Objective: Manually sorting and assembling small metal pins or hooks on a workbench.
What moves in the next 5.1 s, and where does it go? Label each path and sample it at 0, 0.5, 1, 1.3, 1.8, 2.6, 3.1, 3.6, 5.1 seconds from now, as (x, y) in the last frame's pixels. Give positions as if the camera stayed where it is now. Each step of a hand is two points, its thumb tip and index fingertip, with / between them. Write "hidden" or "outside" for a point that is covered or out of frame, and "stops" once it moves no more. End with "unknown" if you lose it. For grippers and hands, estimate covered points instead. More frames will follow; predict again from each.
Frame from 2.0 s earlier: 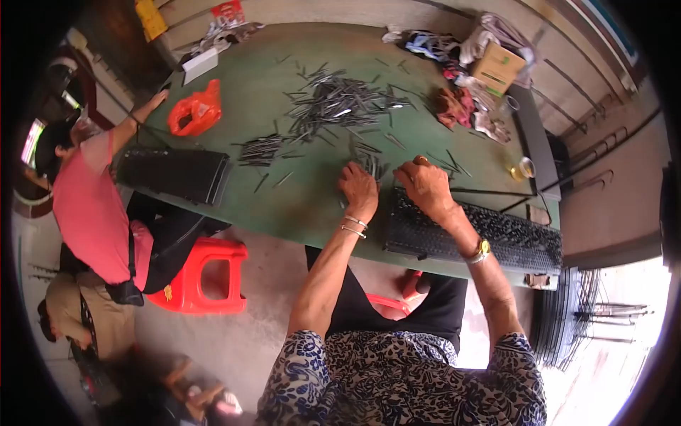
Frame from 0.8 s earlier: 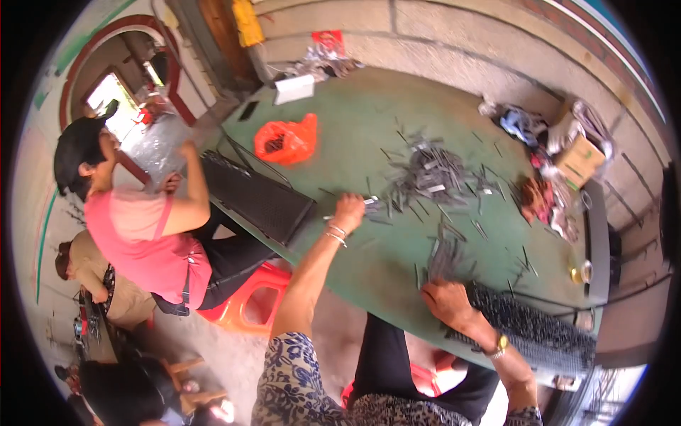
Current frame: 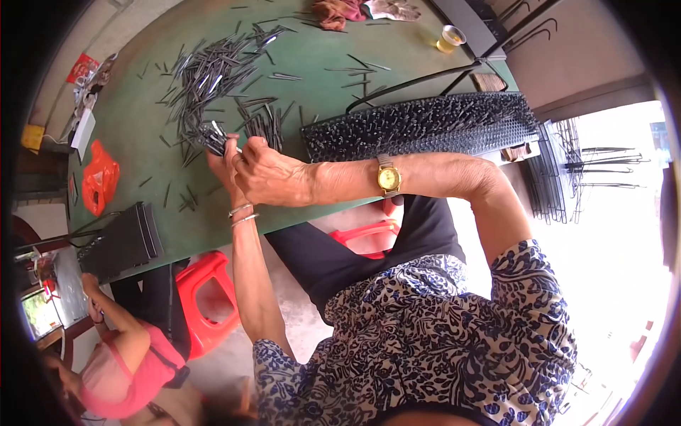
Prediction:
bunch of dark metal pins: (214, 138) (209, 150) (214, 153) (203, 174) (217, 198) (234, 213) (239, 224) (234, 215) (256, 218)
left hand: (230, 137)/(229, 141) (230, 143)/(220, 140) (255, 141)/(242, 141) (252, 147)/(242, 143) (245, 165)/(237, 167) (243, 171)/(245, 167) (253, 161)/(265, 165) (253, 165)/(260, 159) (268, 171)/(269, 170)
right hand: (263, 181)/(255, 166) (239, 167)/(232, 128) (220, 150)/(232, 142) (217, 156)/(218, 141) (263, 153)/(267, 141) (264, 168)/(268, 164) (274, 169)/(263, 167) (280, 163)/(253, 162) (326, 130)/(324, 127)

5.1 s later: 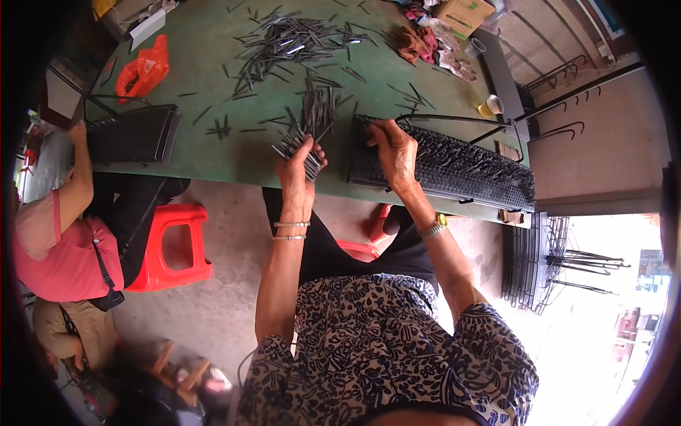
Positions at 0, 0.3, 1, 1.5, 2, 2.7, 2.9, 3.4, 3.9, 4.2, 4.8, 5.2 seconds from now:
bunch of dark metal pins: (302, 154) (338, 186) (368, 211) (359, 213) (356, 209) (353, 205) (351, 205) (349, 200) stops
left hand: (311, 137)/(310, 138) (349, 173)/(349, 170) (357, 213)/(366, 210) (376, 207)/(377, 204) (372, 205)/(374, 206) (367, 198)/(369, 198) (366, 198)/(367, 198) (363, 192)/(363, 190) (365, 190)/(368, 187) (368, 193)/(369, 193) (363, 185)/(361, 185) (364, 188)/(366, 191)
right hand: (375, 128)/(373, 125) (361, 136)/(363, 125) (297, 200)/(288, 183) (387, 172)/(384, 167) (389, 175)/(387, 175) (377, 130)/(381, 125) (372, 136)/(375, 127) (387, 158)/(388, 154) (375, 139)/(378, 131) (371, 184)/(370, 178) (388, 130)/(391, 131) (368, 139)/(370, 133)

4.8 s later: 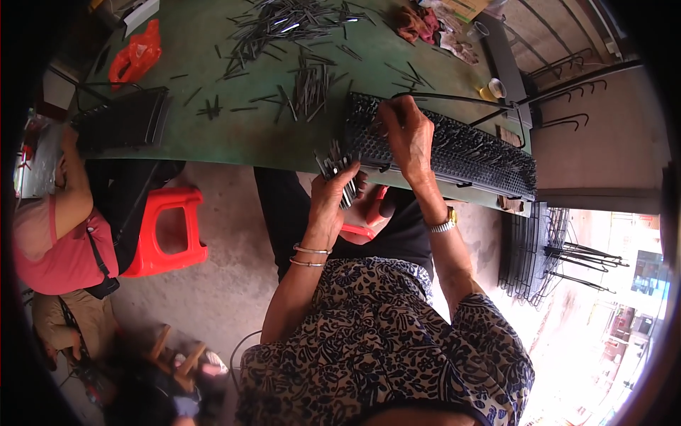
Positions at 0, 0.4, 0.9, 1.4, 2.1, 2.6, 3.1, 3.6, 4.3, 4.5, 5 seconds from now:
right hand: (384, 108)/(387, 109) (363, 116)/(366, 111) (372, 156)/(370, 154) (371, 116)/(377, 113) (396, 117)/(399, 116) (382, 114)/(384, 110) (381, 123)/(385, 114) (379, 136)/(377, 135) (368, 118)/(367, 113) (363, 122)/(360, 115) (369, 163)/(366, 157)

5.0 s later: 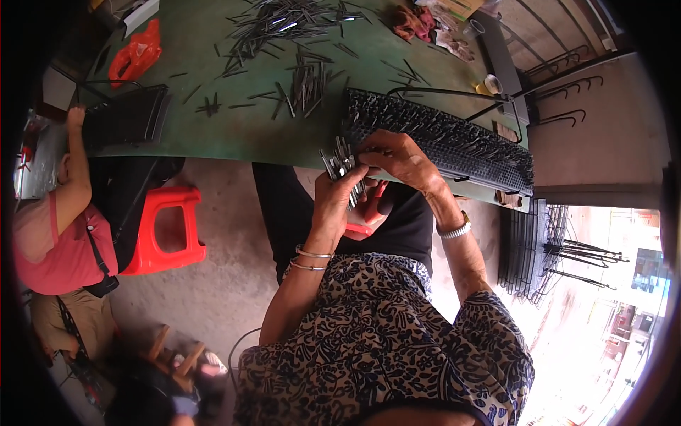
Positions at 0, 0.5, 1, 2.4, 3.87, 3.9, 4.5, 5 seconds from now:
left hand: (362, 164)/(364, 161) (363, 162)/(366, 161) (354, 158)/(355, 155) (360, 161)/(358, 164) (358, 160)/(360, 169) (358, 161)/(360, 170) (370, 168)/(376, 173) (367, 165)/(371, 176)
right hand: (365, 157)/(362, 152) (370, 156)/(368, 153) (389, 114)/(390, 111) (368, 118)/(371, 104) (362, 121)/(361, 110) (362, 121)/(361, 109) (368, 150)/(362, 148) (388, 122)/(385, 119)

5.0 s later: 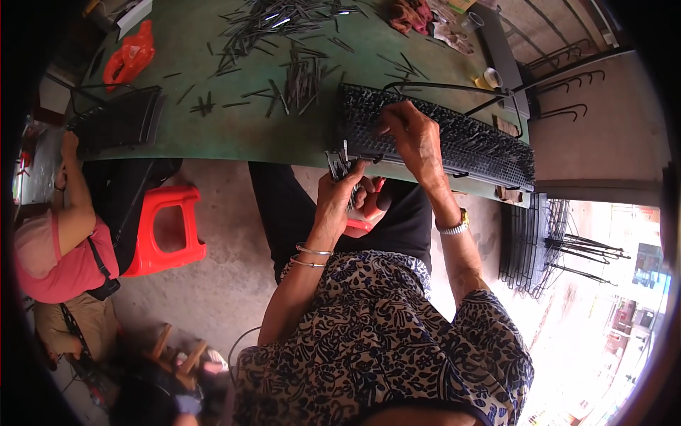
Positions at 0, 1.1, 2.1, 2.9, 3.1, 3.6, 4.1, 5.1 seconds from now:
bunch of dark metal pins: (343, 170) (348, 176) (350, 179) (353, 175) (363, 174) (365, 175) (371, 179) (358, 178)
left hand: (364, 162)/(369, 174) (366, 168)/(370, 172) (370, 173)/(373, 179) (374, 167)/(372, 180) (384, 169)/(381, 184) (387, 174)/(383, 186) (391, 186)/(387, 193) (378, 181)/(375, 187)
right hand: (385, 118)/(382, 115) (376, 110)/(373, 104) (364, 119)/(361, 106) (395, 117)/(397, 111) (388, 114)/(391, 109) (381, 121)/(381, 113) (371, 154)/(368, 140) (351, 114)/(354, 107)

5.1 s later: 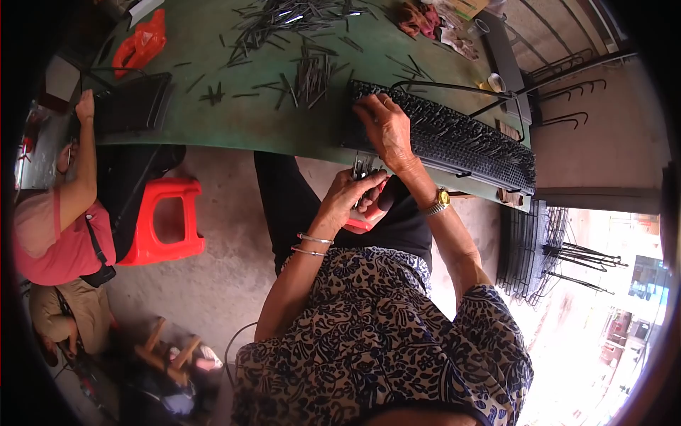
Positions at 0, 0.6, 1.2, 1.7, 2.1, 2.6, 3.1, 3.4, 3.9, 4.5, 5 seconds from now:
bunch of dark metal pins: (364, 171) (372, 174) (370, 170) (370, 154) (370, 141) (371, 141) (366, 144) (364, 143) (347, 154) (348, 174) (350, 177)
left hand: (384, 175)/(380, 181) (390, 177)/(380, 188) (392, 176)/(382, 184) (387, 168)/(377, 172) (387, 156)/(378, 163) (381, 138)/(383, 150) (372, 120)/(374, 129) (366, 117)/(368, 124) (350, 131)/(355, 138) (356, 155)/(362, 160) (366, 161)/(365, 172)
right hand: (360, 109)/(363, 103) (370, 154)/(370, 150) (372, 148)/(371, 145) (384, 127)/(385, 126) (395, 113)/(394, 114) (411, 112)/(406, 116) (412, 133)/(407, 139) (413, 125)/(409, 132) (408, 114)/(410, 117) (377, 105)/(382, 105) (366, 113)/(367, 107)

